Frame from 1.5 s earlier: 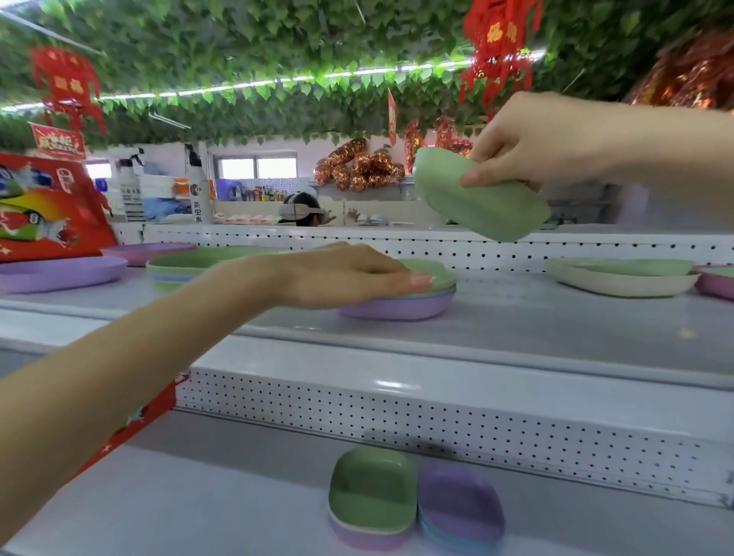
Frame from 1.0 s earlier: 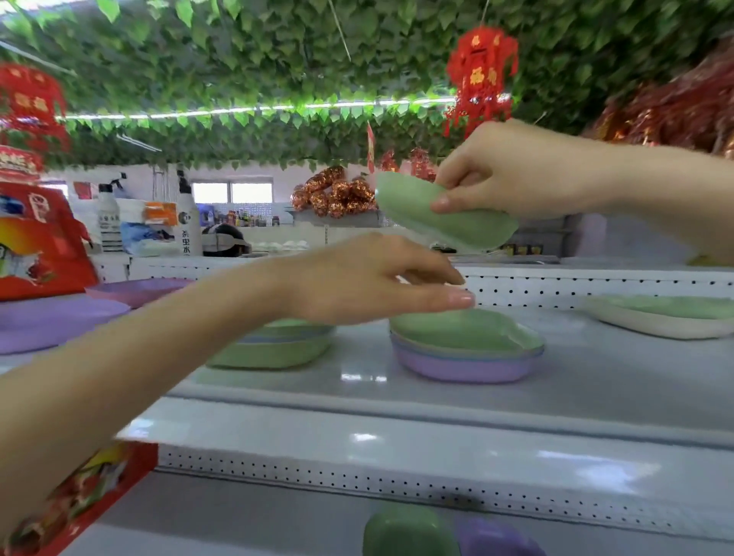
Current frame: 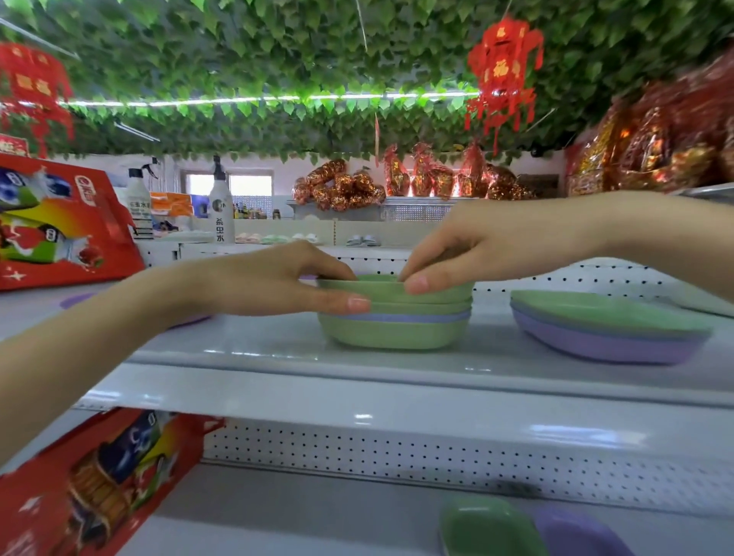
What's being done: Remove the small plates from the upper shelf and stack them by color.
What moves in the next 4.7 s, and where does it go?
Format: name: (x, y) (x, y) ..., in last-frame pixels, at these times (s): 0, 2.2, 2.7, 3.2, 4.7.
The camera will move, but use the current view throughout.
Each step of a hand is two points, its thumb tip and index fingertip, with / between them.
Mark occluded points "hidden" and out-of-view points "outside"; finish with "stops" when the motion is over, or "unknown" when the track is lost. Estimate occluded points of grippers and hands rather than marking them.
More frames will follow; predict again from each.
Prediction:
green plate: (396, 289) hidden hidden (510, 296) (510, 296)
stack of purple and green plates: (608, 328) hidden hidden (645, 323) (645, 323)
beige plate: (705, 303) (705, 306) (680, 321) (653, 319) (491, 206)
small green plate: hidden outside outside outside (730, 192)
right hand: (399, 285)/(404, 295) outside outside outside outside

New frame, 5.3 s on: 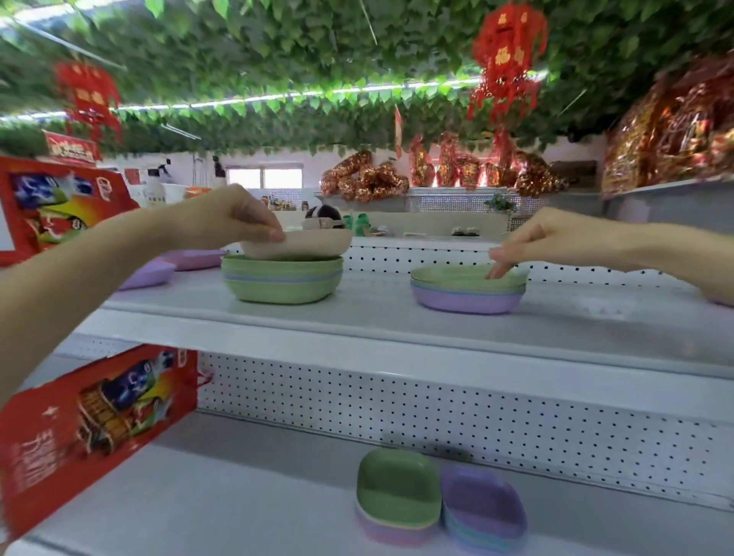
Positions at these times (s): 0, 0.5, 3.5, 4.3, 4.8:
stack of purple and green plates: (468, 296) (459, 297) (554, 300) stops
beige plate: (298, 243) (300, 246) hidden (462, 258) (462, 258)
small green plate: (468, 277) (443, 274) (595, 278) hidden hidden
left hand: (288, 237)/(289, 250) (297, 262)/(280, 286) (612, 266)/(576, 279) outside/(701, 303) outside
right hand: (490, 258)/(489, 281) (453, 292)/(455, 307) outside outside outside

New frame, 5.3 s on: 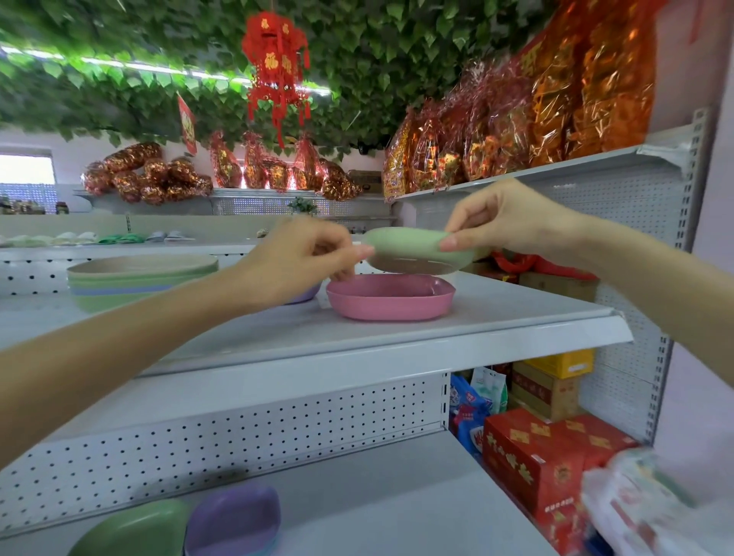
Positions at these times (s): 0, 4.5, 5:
left hand: (374, 247)/(359, 273) outside outside
right hand: (437, 247)/(439, 247) outside outside

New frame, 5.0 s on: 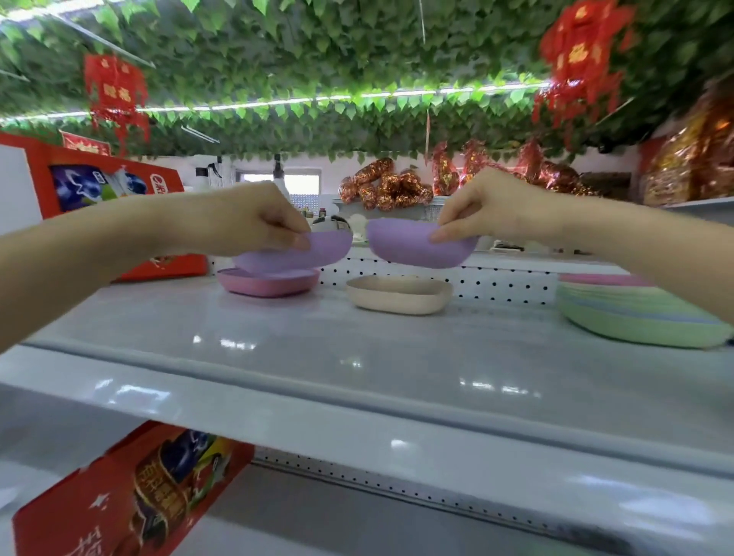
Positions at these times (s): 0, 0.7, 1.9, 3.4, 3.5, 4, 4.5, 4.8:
small purple plate: (296, 251) (622, 184) outside outside stops
small purple plate: (420, 243) outside outside hidden hidden hidden hidden hidden
pink plate: (268, 282) (268, 282) (268, 282) (268, 282) (268, 282) (268, 282) (275, 286) (289, 286)
small purple plate: (282, 271) (282, 271) (282, 271) (282, 271) (282, 271) (282, 271) (295, 266) (304, 268)
left hand: (302, 240)/(271, 251) (664, 164)/(654, 180) outside unknown
right hand: (427, 238)/(432, 242) outside outside unknown

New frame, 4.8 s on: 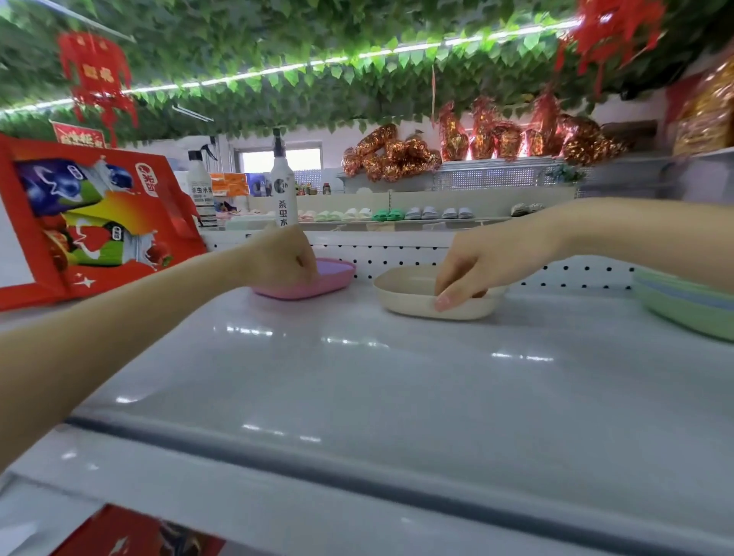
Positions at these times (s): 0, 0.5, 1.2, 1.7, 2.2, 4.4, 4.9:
beige plate: (438, 293) (522, 211) outside outside outside hidden hidden
pink plate: (304, 283) (345, 242) (559, 191) (732, 198) outside outside outside
small purple plate: (323, 268) (393, 213) outside outside outside outside outside
left hand: (309, 273)/(311, 285) (359, 222)/(370, 218) (678, 147)/(694, 127) outside outside unknown
right hand: (433, 304)/(449, 316) (545, 208)/(574, 227) outside outside outside outside outside

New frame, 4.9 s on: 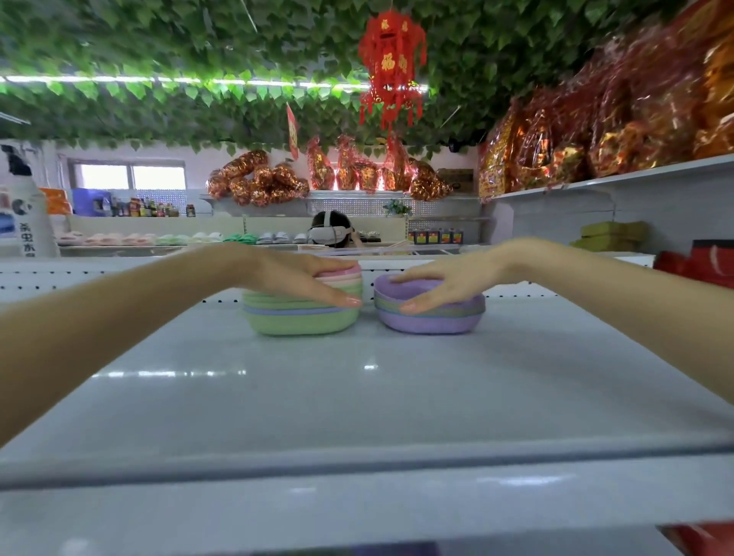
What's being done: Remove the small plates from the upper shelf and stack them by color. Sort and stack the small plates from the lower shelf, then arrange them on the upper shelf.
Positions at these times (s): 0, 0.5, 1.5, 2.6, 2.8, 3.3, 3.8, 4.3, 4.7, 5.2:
right hand: (395, 310)/(383, 289) (364, 390)/(351, 295) outside outside outside outside outside outside outside outside

